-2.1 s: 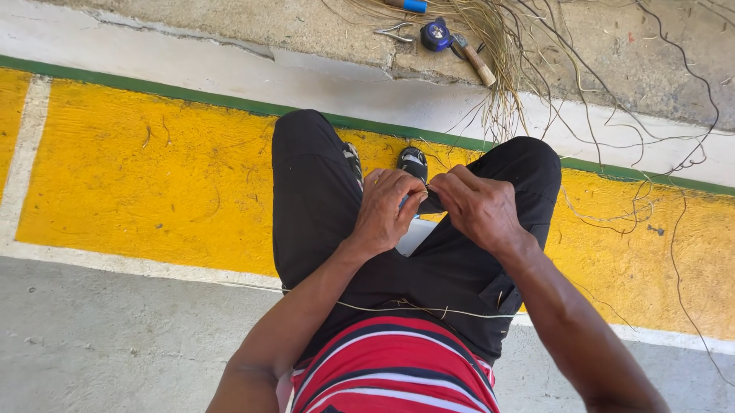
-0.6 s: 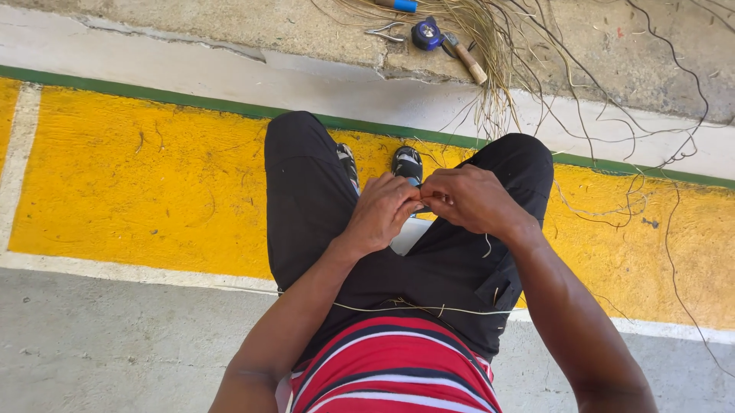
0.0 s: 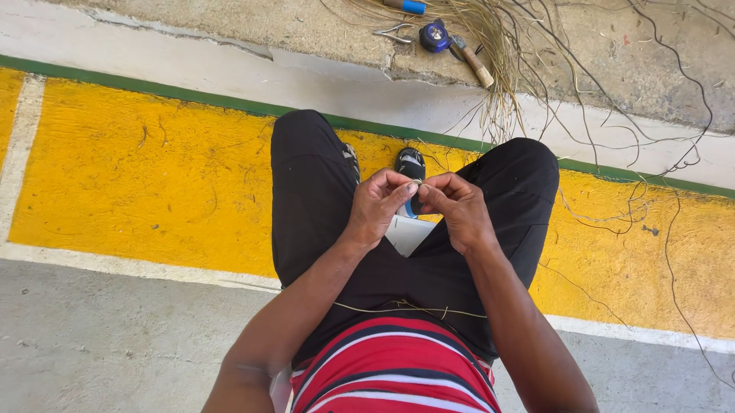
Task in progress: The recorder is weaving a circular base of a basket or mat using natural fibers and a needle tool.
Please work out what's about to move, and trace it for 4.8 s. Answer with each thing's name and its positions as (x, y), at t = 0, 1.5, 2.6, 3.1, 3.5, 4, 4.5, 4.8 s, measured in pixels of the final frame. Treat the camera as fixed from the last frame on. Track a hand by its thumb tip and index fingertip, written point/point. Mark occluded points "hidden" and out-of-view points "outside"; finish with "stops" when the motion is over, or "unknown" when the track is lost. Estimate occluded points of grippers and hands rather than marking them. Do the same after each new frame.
small woven fiber ring: (417, 184) (420, 184) (381, 160) (376, 154) (374, 152) (391, 163) (393, 163) (384, 153)
wooden-handled knife: (473, 62) (473, 62) (462, 45) (471, 62) (480, 80) (400, 156) (405, 159) (466, 115)
left hand: (415, 188)/(414, 187) (414, 188)/(414, 186) (380, 162)/(379, 161) (374, 155)/(375, 155) (373, 153)/(375, 154) (394, 168)/(389, 163) (396, 169)/(390, 162) (386, 159)/(381, 154)
right hand: (423, 190)/(424, 189) (430, 184)/(429, 184) (473, 69)/(470, 60) (461, 64)/(469, 53) (481, 70)/(469, 76) (404, 170)/(405, 154) (412, 171)/(408, 154) (464, 128)/(458, 111)

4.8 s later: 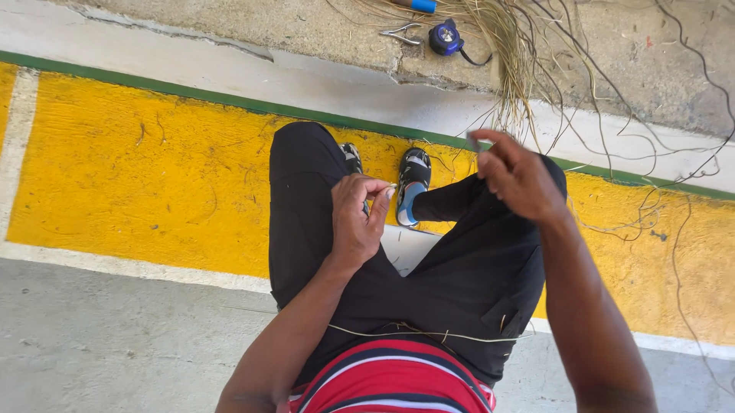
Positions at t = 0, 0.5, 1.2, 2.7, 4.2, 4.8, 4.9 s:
small woven fiber ring: (390, 187) (385, 178) (383, 178) (422, 205) (417, 183) stops
wooden-handled knife: (480, 149) hidden hidden (527, 35) stops
awl with blue and wood handle: (415, 3) (415, 3) (399, 4) (451, 215) (445, 216) stops
left hand: (393, 193)/(388, 188) (385, 178)/(381, 177) (382, 175)/(380, 180) (419, 205)/(426, 206) (417, 189)/(412, 186) stops
right hand: (478, 157)/(471, 136) (465, 48)/(467, 29) (403, 16)/outside (428, 221)/(434, 202) (441, 224)/(434, 199) stops

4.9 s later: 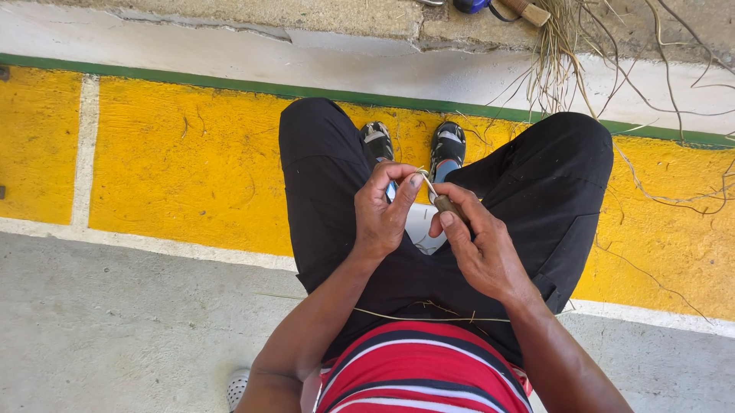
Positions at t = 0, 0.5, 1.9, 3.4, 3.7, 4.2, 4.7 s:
small woven fiber ring: (420, 172) (422, 172) (418, 166) (446, 161) (473, 212) (448, 194) (449, 197)
awl with blue and wood handle: (446, 206) (447, 206) (442, 195) (498, 272) (543, 201) (565, 188) (501, 217)
long pale fiber strand: (423, 320) (423, 320) (423, 320) (462, 256) (465, 285) (502, 277) (488, 291)
left hand: (419, 178)/(417, 174) (420, 175)/(417, 169) (416, 172)/(412, 166) (441, 172)/(446, 167) (467, 216)/(466, 207) (444, 197)/(448, 194) (446, 202)/(447, 200)
right hand: (443, 215)/(437, 189) (451, 212)/(437, 188) (437, 196)/(437, 177) (470, 266)/(474, 267) (502, 189)/(503, 180) (516, 168)/(508, 173) (461, 206)/(456, 222)

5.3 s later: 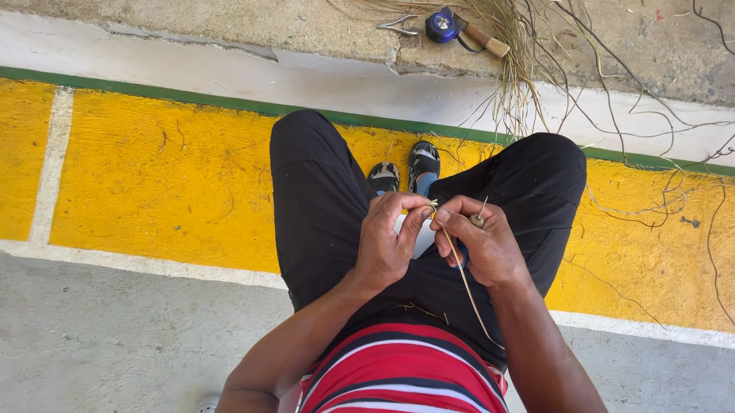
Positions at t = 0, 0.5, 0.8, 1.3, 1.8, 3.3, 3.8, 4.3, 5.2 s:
small woven fiber ring: (433, 206) (429, 204) (430, 203) (430, 203) (434, 210) (430, 226) (430, 236) (437, 240) (443, 218)
awl with blue and wood handle: (474, 224) (471, 222) (471, 220) (468, 221) (474, 228) (470, 242) (479, 243) (507, 156) (479, 214)
long pale fiber strand: (470, 293) (469, 290) (470, 290) (466, 288) (449, 296) (433, 306) (412, 334) (430, 267) (429, 263)
left hand: (428, 210)/(426, 205) (425, 206)/(425, 206) (427, 208)/(426, 205) (427, 206)/(422, 201) (431, 214)/(427, 206) (419, 226)/(425, 226) (425, 240)/(425, 236) (432, 241)/(430, 237) (437, 219)/(436, 214)
right hand: (442, 213)/(436, 227) (441, 210)/(437, 227) (441, 208)/(437, 225) (440, 209)/(432, 223) (446, 213)/(444, 207) (433, 239)/(437, 220) (440, 244)/(442, 226) (473, 151)/(471, 160) (451, 193)/(454, 202)

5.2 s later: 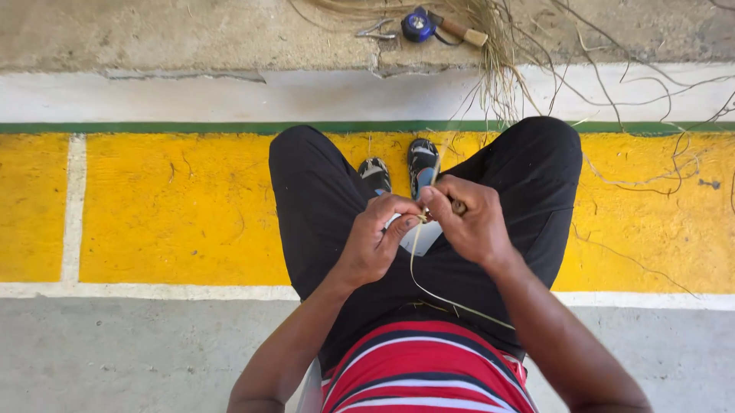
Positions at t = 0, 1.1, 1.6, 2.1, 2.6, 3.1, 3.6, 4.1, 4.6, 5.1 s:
small woven fiber ring: (423, 216) (442, 225) (451, 256) (432, 235) (422, 221) (414, 221) (397, 208) (386, 200) (402, 219) (415, 220)
awl with blue and wood handle: (457, 208) (486, 98) (515, 89) (536, 82) (464, 211) (433, 198) (431, 225) (430, 251) (442, 228) (454, 228)
long pale fiber strand: (412, 262) (441, 231) (450, 199) (457, 176) (429, 166) (408, 138) (390, 152) (372, 154) (390, 186) (399, 179)
left hand: (416, 217)/(417, 213) (437, 225)/(440, 225) (445, 253)/(449, 257) (426, 236)/(428, 235) (418, 224)/(417, 218) (406, 221)/(416, 224) (396, 212)/(395, 207) (385, 201)/(381, 195) (399, 219)/(394, 212) (409, 226)/(406, 218)
right hand: (427, 190)/(433, 199) (470, 80)/(461, 94) unknown

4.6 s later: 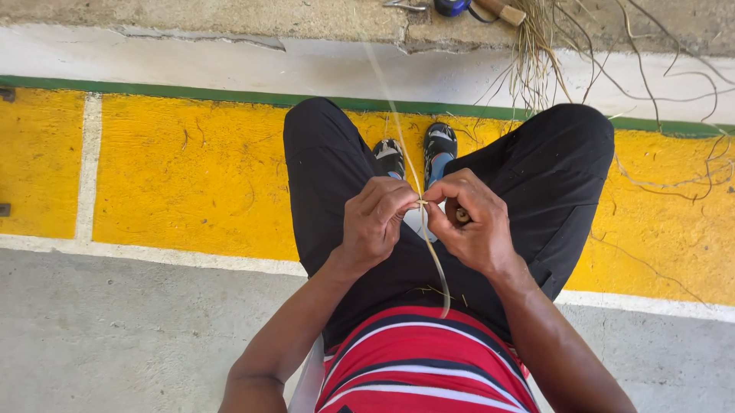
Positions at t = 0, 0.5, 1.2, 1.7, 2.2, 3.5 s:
small woven fiber ring: (420, 202) (433, 203) (442, 216) (441, 223) (433, 206) (429, 206)
awl with blue and wood handle: (462, 215) (474, 216) (482, 207) (485, 179) hidden (496, 206)
long pale fiber strand: (411, 166) (421, 159) (447, 166) (465, 153) (436, 146) (387, 123)
left hand: (418, 201)/(413, 194) (427, 209)/(425, 201) (436, 224)/(435, 215) (437, 228)/(436, 221) (429, 210)/(428, 202) (429, 208)/(427, 208)
right hand: (427, 206)/(432, 196) (441, 209)/(442, 192) (453, 201)/(445, 196) (458, 158)/(452, 178) (441, 222)/(440, 207) (463, 196)/(454, 185)

